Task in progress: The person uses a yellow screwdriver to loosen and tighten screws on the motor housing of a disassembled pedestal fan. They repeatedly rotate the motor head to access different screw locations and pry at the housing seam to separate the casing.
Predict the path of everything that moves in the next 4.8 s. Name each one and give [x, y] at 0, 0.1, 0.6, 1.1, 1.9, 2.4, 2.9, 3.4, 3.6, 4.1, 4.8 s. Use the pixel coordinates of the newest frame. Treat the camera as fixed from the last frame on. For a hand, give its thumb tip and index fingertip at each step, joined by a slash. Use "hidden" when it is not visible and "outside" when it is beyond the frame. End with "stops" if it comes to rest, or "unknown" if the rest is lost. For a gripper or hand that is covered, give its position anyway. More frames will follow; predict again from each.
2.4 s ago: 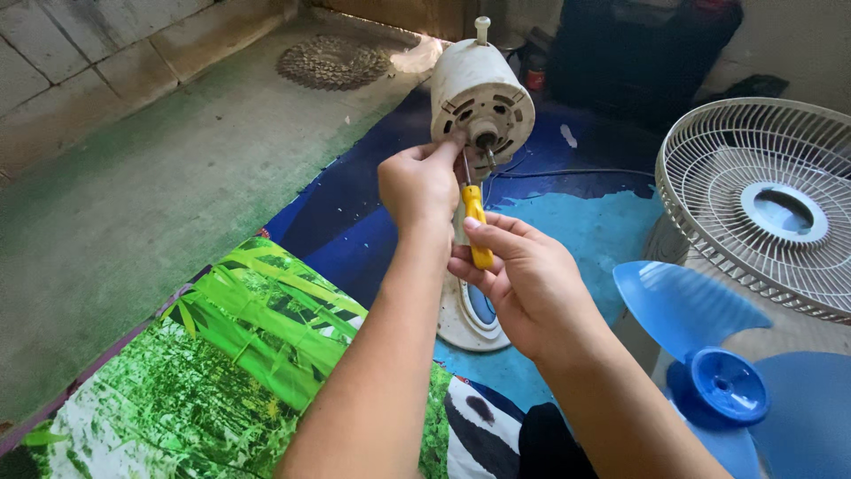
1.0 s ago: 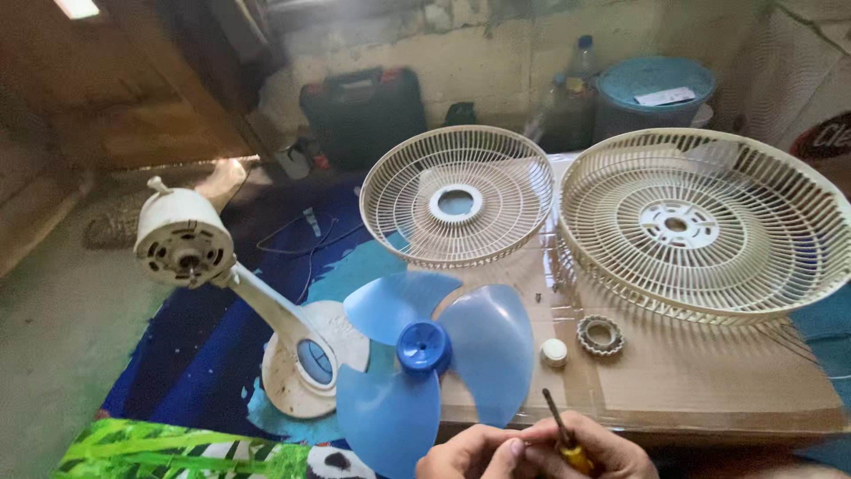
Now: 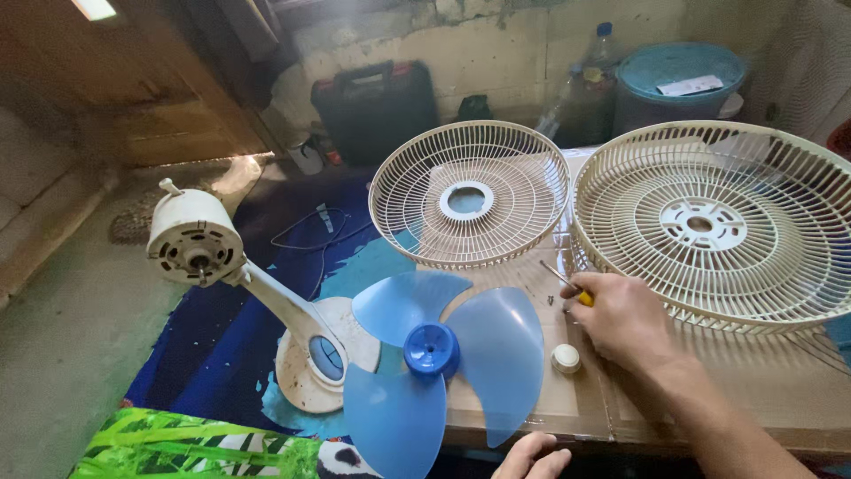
yellow-handled screwdriver: [580, 294] [587, 294] [602, 396] [540, 370] [208, 363] [215, 341] [211, 329] [213, 327] [214, 327] [214, 327] [221, 317]
metal screwdriver shaft: [556, 274] [562, 270] [596, 338] [536, 314] [182, 322] [190, 312] [189, 300] [190, 300] [190, 300] [190, 300] [198, 293]
left hand: [560, 466]/[561, 454] [562, 467]/[563, 453] [592, 469]/[567, 426] [508, 437]/[510, 438] [174, 339]/[197, 324] [209, 305]/[213, 289] [208, 293]/[217, 282] [210, 291]/[218, 284] [209, 291]/[218, 285] [207, 291]/[219, 287] [119, 285]/[98, 281]
right hand: [569, 303]/[569, 297] [572, 303]/[572, 296] [596, 394]/[590, 356] [537, 395]/[527, 373] [209, 360]/[197, 368] [219, 333]/[207, 346] [216, 321]/[203, 332] [217, 318]/[206, 327] [218, 318]/[207, 326] [211, 321]/[206, 327] [226, 308]/[209, 318]

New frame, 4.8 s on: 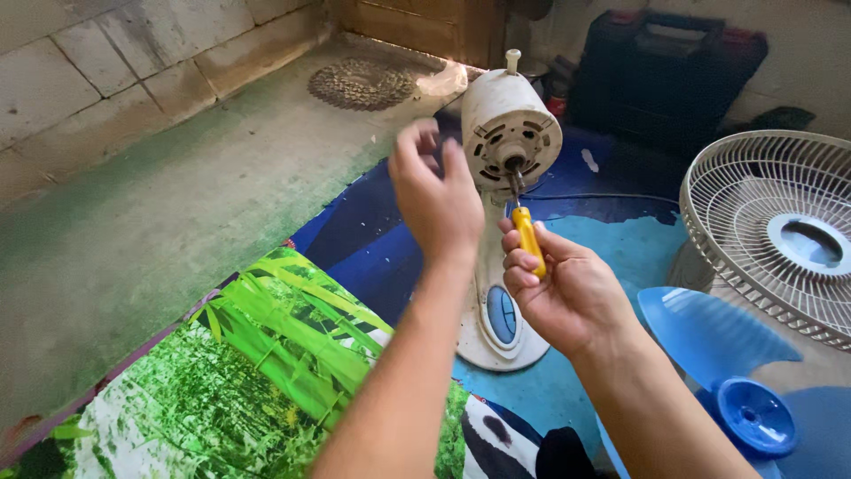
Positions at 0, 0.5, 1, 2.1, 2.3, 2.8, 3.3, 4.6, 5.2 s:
yellow-handled screwdriver: [525, 232] [524, 222] [523, 213] [533, 246] [523, 230] [533, 239] [535, 239] [529, 236] [525, 245]
left hand: [460, 143]/[440, 129] [540, 96]/[491, 56] [538, 99]/[480, 64] [493, 98]/[461, 84] [484, 192]/[484, 207] [519, 208]/[528, 217] [529, 219]/[522, 224] [533, 229]/[536, 235] [525, 224]/[536, 225]
right hand: [538, 224]/[510, 224] [538, 213]/[510, 215] [519, 207]/[523, 222] [517, 203]/[522, 218] [546, 199]/[526, 210] [565, 248]/[533, 261] [542, 266]/[548, 255] [545, 259]/[539, 258] [550, 260]/[532, 262]

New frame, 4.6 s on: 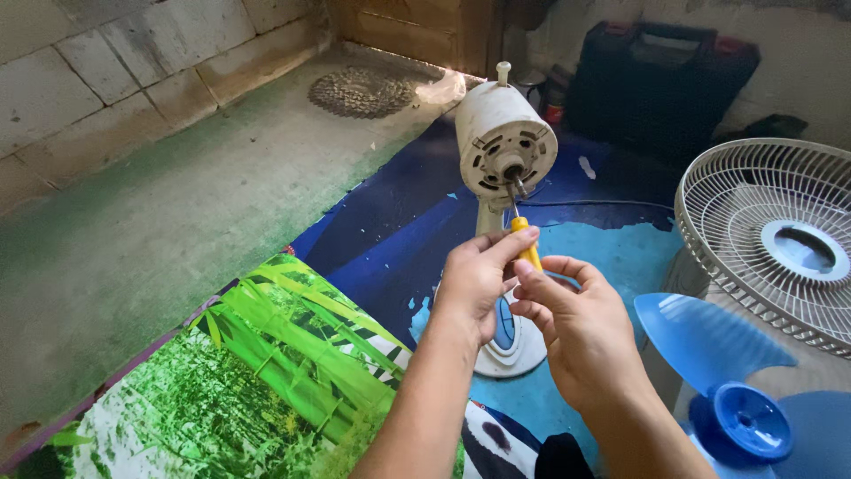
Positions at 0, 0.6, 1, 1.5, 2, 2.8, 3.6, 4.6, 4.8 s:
left hand: [528, 231]/[531, 237] [520, 226]/[531, 228] [518, 225]/[528, 234] [511, 220]/[528, 231] [520, 221]/[527, 227] [525, 220]/[527, 224] [516, 223]/[520, 216] [508, 181]/[516, 186] [503, 179]/[511, 190]
right hand: [539, 260]/[534, 259] [545, 262]/[527, 263] [543, 259]/[523, 259] [544, 253]/[520, 254] [546, 253]/[529, 253] [549, 251]/[529, 250] [555, 250]/[533, 251] [540, 258]/[538, 256] [545, 262]/[541, 261]

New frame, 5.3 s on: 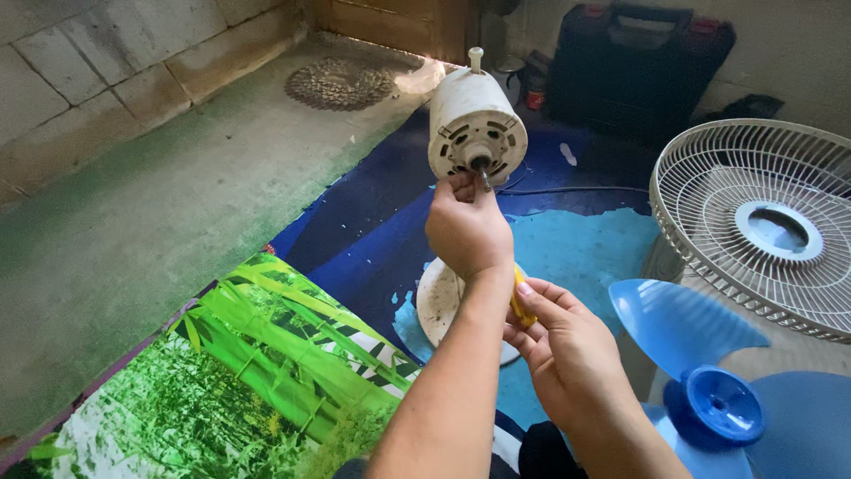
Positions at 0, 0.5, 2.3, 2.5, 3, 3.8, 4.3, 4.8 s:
yellow-handled screwdriver: [520, 286] [523, 276] outside outside [824, 415] [713, 378] [580, 285] [554, 197]
metal screwdriver shaft: [500, 215] [509, 227] outside outside [837, 367] [711, 304] [549, 251] [514, 202]
right hand: [531, 284]/[520, 282] [544, 286]/[532, 285] outside outside [793, 422]/[792, 404] [702, 372]/[671, 363] [568, 313]/[568, 318] [568, 215]/[565, 207]

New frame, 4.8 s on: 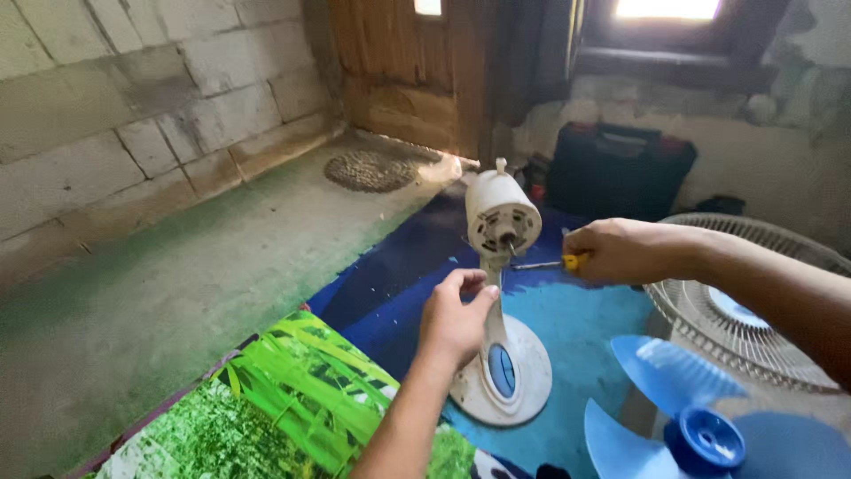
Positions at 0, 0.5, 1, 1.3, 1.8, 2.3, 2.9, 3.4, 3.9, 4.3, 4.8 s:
yellow-handled screwdriver: [569, 262] [568, 215] [558, 221] [560, 222] [565, 226] [566, 229] [566, 231] [560, 241] [556, 243] [550, 226] [520, 258]
white fan body with motor head: [503, 216] [503, 216] [500, 205] [499, 204] [502, 205] [508, 203] stops
metal screwdriver shaft: [537, 265] [563, 182] [556, 192] [558, 193] [566, 197] [567, 197] [567, 200] [561, 209] [555, 212] [546, 206] [533, 206]
left hand: [494, 285]/[480, 272] [499, 237]/[461, 205] [503, 233]/[468, 207] [494, 239]/[467, 210] [474, 209]/[462, 219] [496, 206]/[480, 194] [486, 207]/[476, 195] [469, 241]/[460, 233] [475, 241]/[466, 241] [469, 254]/[453, 248] [523, 276]/[529, 293]
right hand: [580, 276]/[577, 271] [546, 215]/[543, 207] [539, 219]/[538, 212] [540, 221]/[536, 211] [543, 221]/[536, 214] [543, 222]/[534, 217] [545, 223]/[535, 217] [540, 231]/[530, 230] [538, 235]/[526, 228] [551, 225]/[537, 238] [533, 224]/[514, 227]

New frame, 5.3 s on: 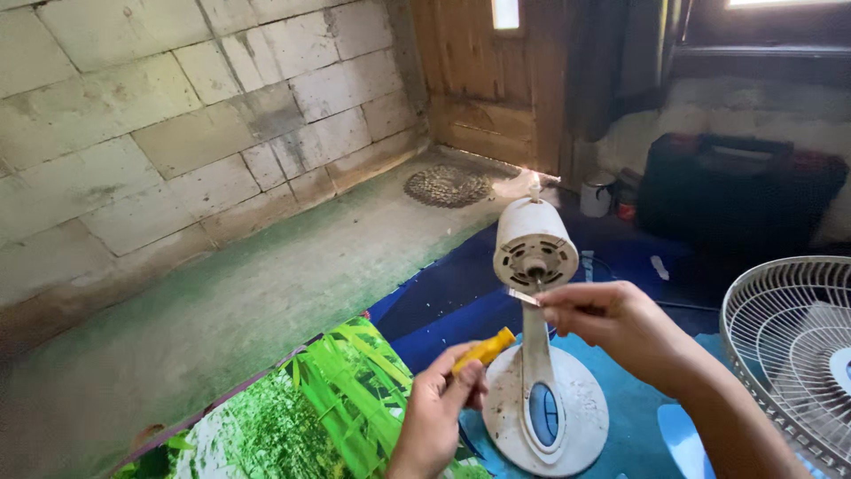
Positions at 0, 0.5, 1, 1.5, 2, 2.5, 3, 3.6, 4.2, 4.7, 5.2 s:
yellow-handled screwdriver: [484, 351] [477, 355] [511, 369] [543, 333] [605, 311] [604, 252] [595, 248] [597, 249] [621, 313] [607, 328] [594, 335]
metal screwdriver shaft: [529, 301] [524, 343] [568, 356] [597, 299] [624, 248] [591, 221] [592, 224] [592, 225] [616, 258] [604, 266] hidden
left hand: [477, 363]/[490, 352] [466, 365]/[481, 356] [498, 373]/[512, 368] [533, 343]/[548, 338] [535, 299]/[512, 286] [525, 261]/[507, 242] [520, 262]/[504, 245] [521, 263]/[506, 245] [521, 266]/[500, 264] [508, 273]/[509, 285] [506, 271]/[511, 287]
right hand: [551, 314]/[542, 306] [544, 352]/[539, 343] [568, 370]/[589, 365] [577, 298]/[574, 303] [616, 265]/[589, 286] [565, 260]/[576, 224] [554, 255]/[569, 235] [559, 257]/[570, 236] [584, 273]/[587, 278] [585, 265]/[579, 287] [583, 267]/[575, 284]

